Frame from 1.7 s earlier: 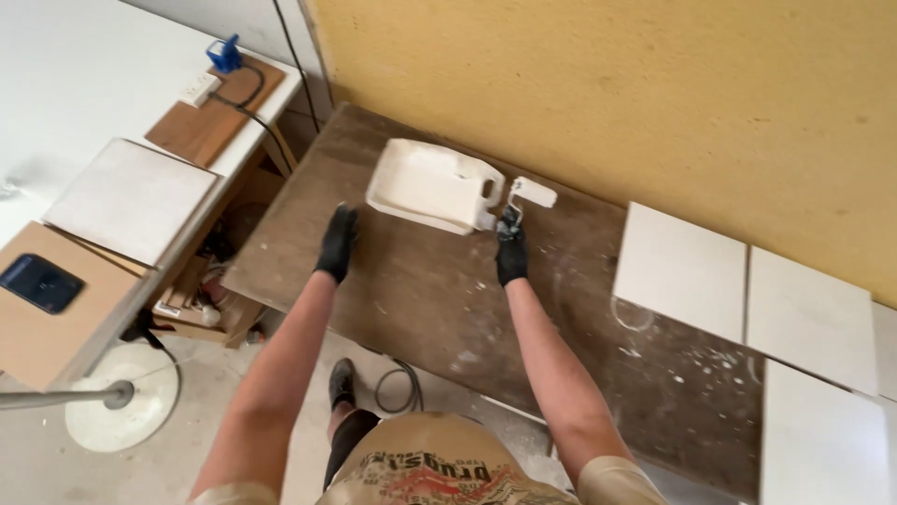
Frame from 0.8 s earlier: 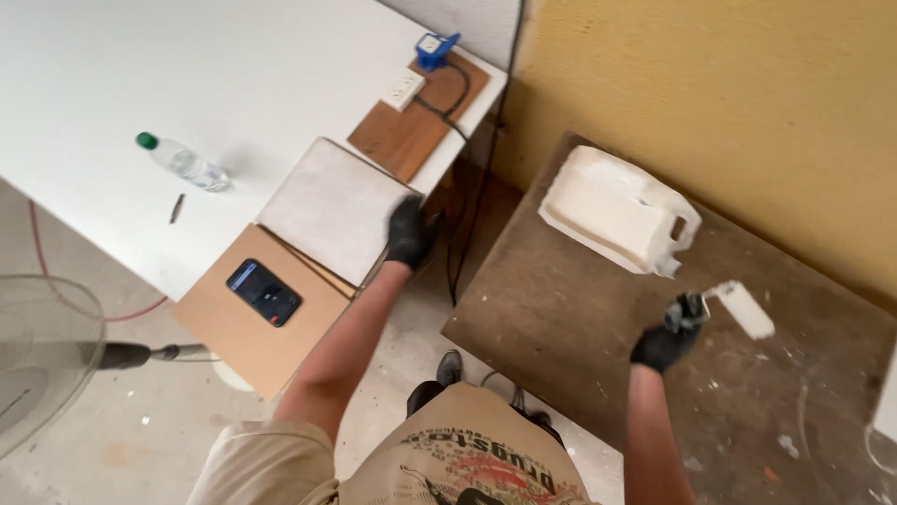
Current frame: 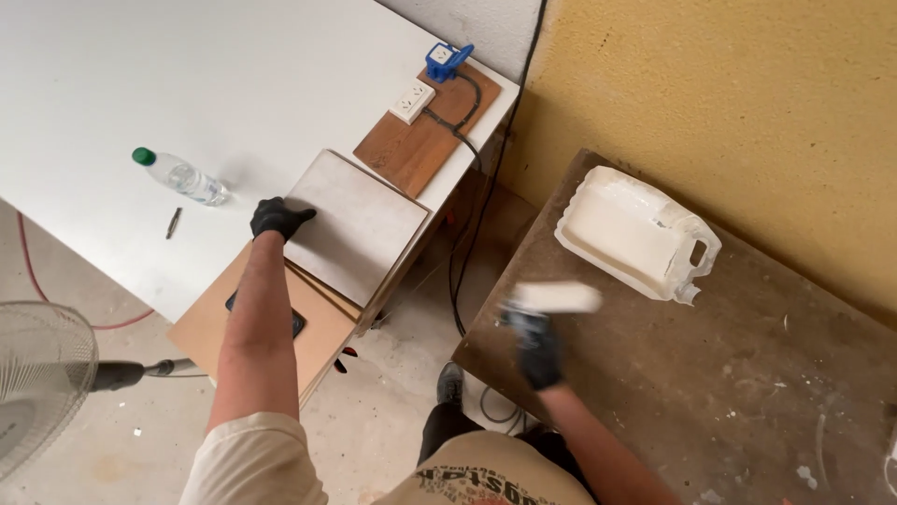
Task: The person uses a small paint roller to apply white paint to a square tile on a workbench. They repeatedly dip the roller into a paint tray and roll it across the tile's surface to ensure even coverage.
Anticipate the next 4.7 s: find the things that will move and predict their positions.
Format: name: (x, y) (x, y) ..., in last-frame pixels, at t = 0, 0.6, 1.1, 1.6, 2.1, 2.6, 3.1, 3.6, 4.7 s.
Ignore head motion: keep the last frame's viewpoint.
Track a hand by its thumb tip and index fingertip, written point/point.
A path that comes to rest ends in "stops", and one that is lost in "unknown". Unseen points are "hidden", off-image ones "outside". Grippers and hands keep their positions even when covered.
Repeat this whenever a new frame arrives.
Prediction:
small white paint roller: (547, 300) (415, 234) (772, 449) (864, 495) outside outside outside (878, 482) (790, 377)
white square tile: (353, 226) (337, 223) (634, 394) (750, 465) (756, 467) (756, 467) (756, 467) (755, 492) (739, 447)
left hand: (319, 213)/(281, 203) (275, 176)/(258, 195) (569, 382)/(535, 335) (700, 449)/(675, 405) outside/(822, 487) (803, 494)/(822, 448) (702, 435)/(685, 420) (727, 479)/(708, 430) (602, 311)/(572, 281)
right hand: (543, 314)/(531, 299) (403, 258)/(403, 254) (729, 465)/(727, 443) (817, 503)/(824, 503) outside outside outside outside/(843, 495) (787, 422)/(798, 407)

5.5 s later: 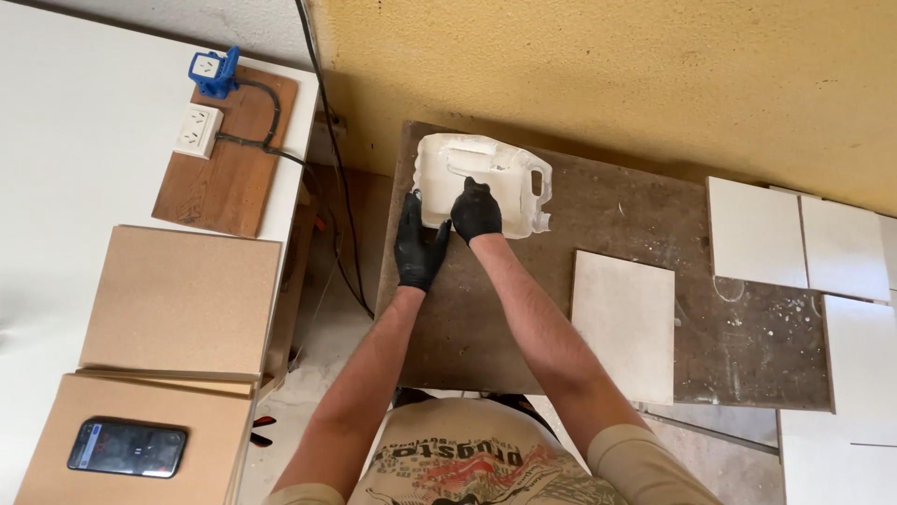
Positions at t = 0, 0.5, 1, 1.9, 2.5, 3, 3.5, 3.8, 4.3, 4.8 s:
small white paint roller: (469, 166) (471, 168) (468, 164) (466, 155) (470, 156) (478, 165) (636, 328) (633, 335) (623, 357) (603, 328)
left hand: (448, 218)/(416, 191) (447, 220)/(413, 192) (449, 221)/(414, 192) (449, 220)/(416, 191) (450, 219)/(415, 189) (451, 219)/(417, 192) (447, 228)/(413, 206) (564, 372)/(564, 355) (572, 385)/(577, 365) (567, 386)/(558, 369)
right hand: (465, 194)/(471, 178) (471, 193)/(475, 180) (469, 189)/(472, 176) (470, 186)/(472, 173) (469, 186)/(472, 173) (507, 208)/(509, 193) (649, 367)/(646, 354) (641, 373)/(639, 356) (624, 398)/(628, 375) (601, 368)/(605, 345)

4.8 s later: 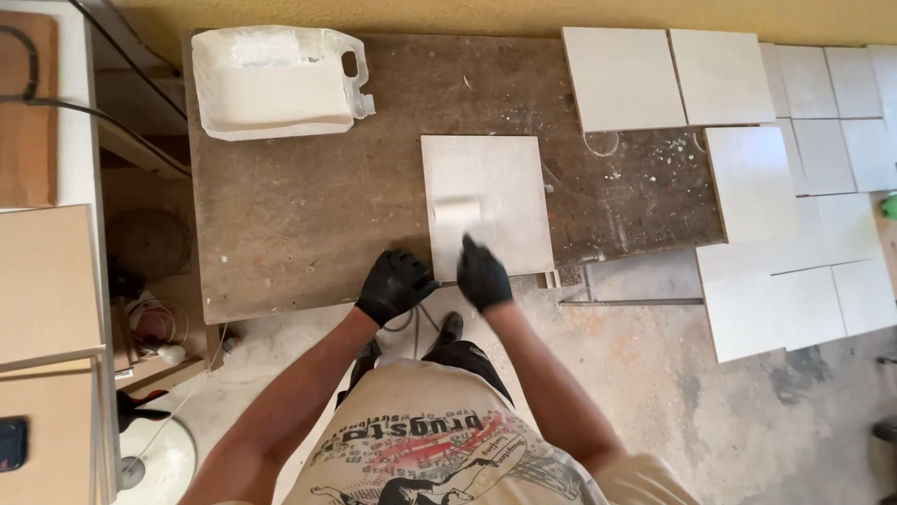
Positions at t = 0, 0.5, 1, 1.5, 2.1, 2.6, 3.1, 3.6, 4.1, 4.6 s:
small white paint roller: (458, 216) (451, 187) (455, 203) (470, 160) (506, 143) (448, 146) (444, 142) (520, 144) (530, 146) (538, 162)
left hand: (436, 284)/(425, 270) (437, 282)/(427, 273) (442, 282)/(428, 271) (442, 281)/(438, 265) (446, 281)/(440, 265) (445, 281)/(437, 266) (447, 279)/(441, 263) (445, 282)/(445, 263) (440, 284)/(437, 268) (441, 285)/(436, 262)
right hand: (464, 257)/(466, 234) (457, 221)/(459, 206) (469, 241)/(467, 218) (511, 158)/(491, 155) (546, 142)/(523, 140) (488, 139)/(473, 140) (485, 140)/(471, 140) (567, 147)/(544, 138) (579, 149)/(557, 139) (553, 200)/(546, 184)

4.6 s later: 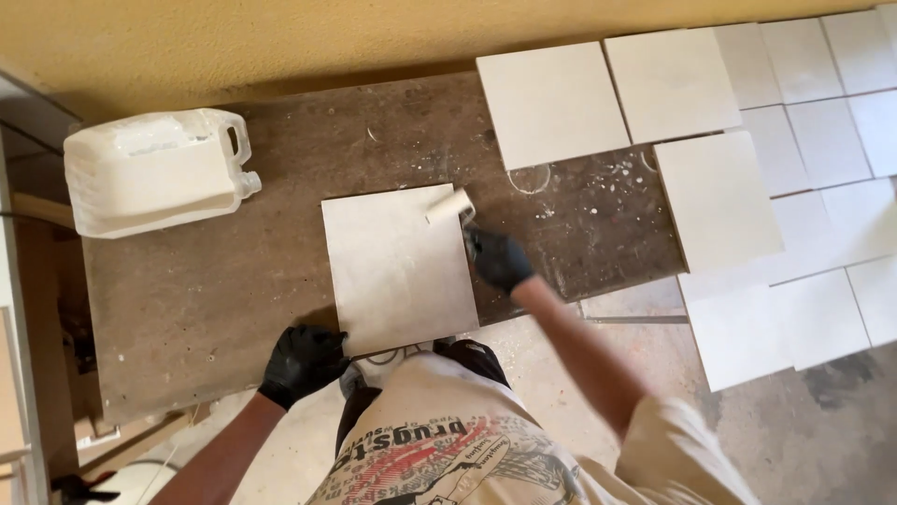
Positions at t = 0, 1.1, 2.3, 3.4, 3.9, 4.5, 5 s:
small white paint roller: (451, 209) (452, 280) (468, 319) (380, 343) (349, 348) (406, 330) (348, 282)
left hand: (353, 354)/(343, 332) (349, 358)/(347, 334) (348, 353)/(345, 339) (321, 326)/(331, 298) (318, 325)/(330, 296) (311, 321)/(320, 299) (233, 297)/(243, 281)
right hand: (471, 248)/(463, 232) (463, 317)/(461, 301) (507, 319)/(494, 317) (417, 351)/(405, 345) (398, 353)/(385, 347) (441, 358)/(434, 345) (365, 331)/(360, 303)

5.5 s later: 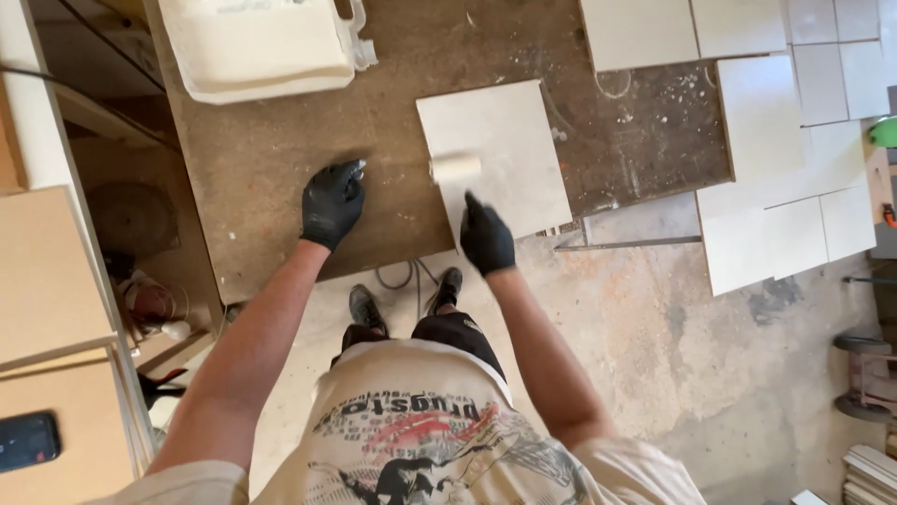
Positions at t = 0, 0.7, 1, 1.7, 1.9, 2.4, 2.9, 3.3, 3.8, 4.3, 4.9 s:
small white paint roller: (457, 171) (461, 201) (451, 161) (434, 96) (444, 145) (453, 134) (463, 157) (467, 216) (484, 228) (524, 238) (494, 235)
left hand: (351, 182)/(361, 167) (448, 277)/(430, 272) (451, 265)/(437, 272) (447, 253)/(435, 262) (445, 253)/(432, 258) (448, 251)/(438, 243) (447, 251)/(437, 250) (447, 257)/(434, 250) (395, 250)/(386, 241) (435, 257)/(430, 236) (450, 252)/(441, 226)
right hand: (469, 224)/(468, 202) (477, 241)/(474, 221) (464, 199)/(462, 183) (449, 132)/(449, 117) (459, 172)/(457, 156) (465, 155)/(464, 142) (473, 188)/(472, 171) (479, 255)/(477, 232) (495, 280)/(493, 256) (533, 288)/(542, 263) (509, 270)/(508, 253)

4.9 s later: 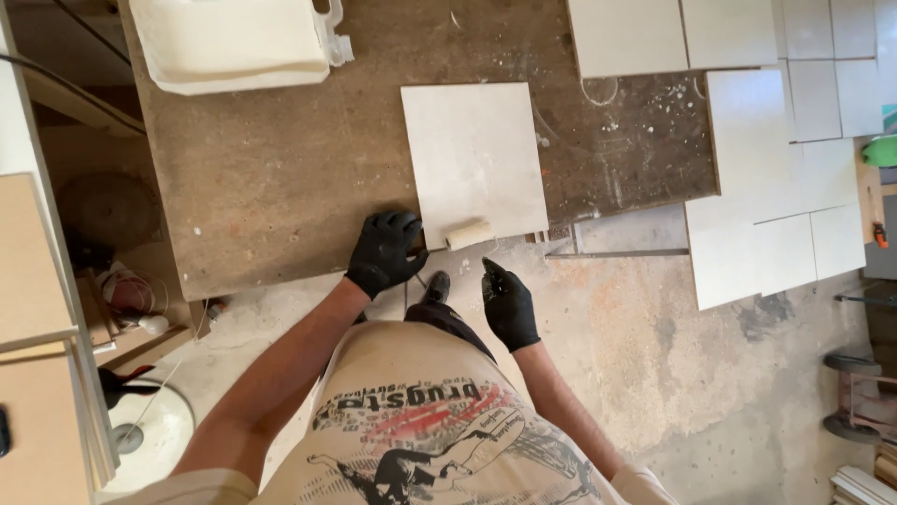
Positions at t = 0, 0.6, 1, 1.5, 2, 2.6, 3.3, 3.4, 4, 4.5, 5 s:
small white paint roller: (471, 236) (461, 171) (481, 193) (479, 210) (475, 111) (501, 105) (506, 108) (498, 84) (509, 77) (525, 104) (546, 161)
left hand: (427, 251)/(419, 224) (426, 253)/(418, 227) (426, 251)/(419, 224) (427, 248)/(419, 221) (430, 246)/(420, 212) (441, 245)/(423, 210) stops
right hand: (484, 272)/(484, 255) (468, 213)/(468, 195) (489, 229)/(489, 211) (489, 248)/(487, 226) (487, 146)/(485, 131) (512, 147)/(510, 131) (517, 150)/(515, 132) (507, 120)/(507, 105) (523, 118)/(521, 105) (538, 149)/(536, 133) (555, 203)/(554, 186)

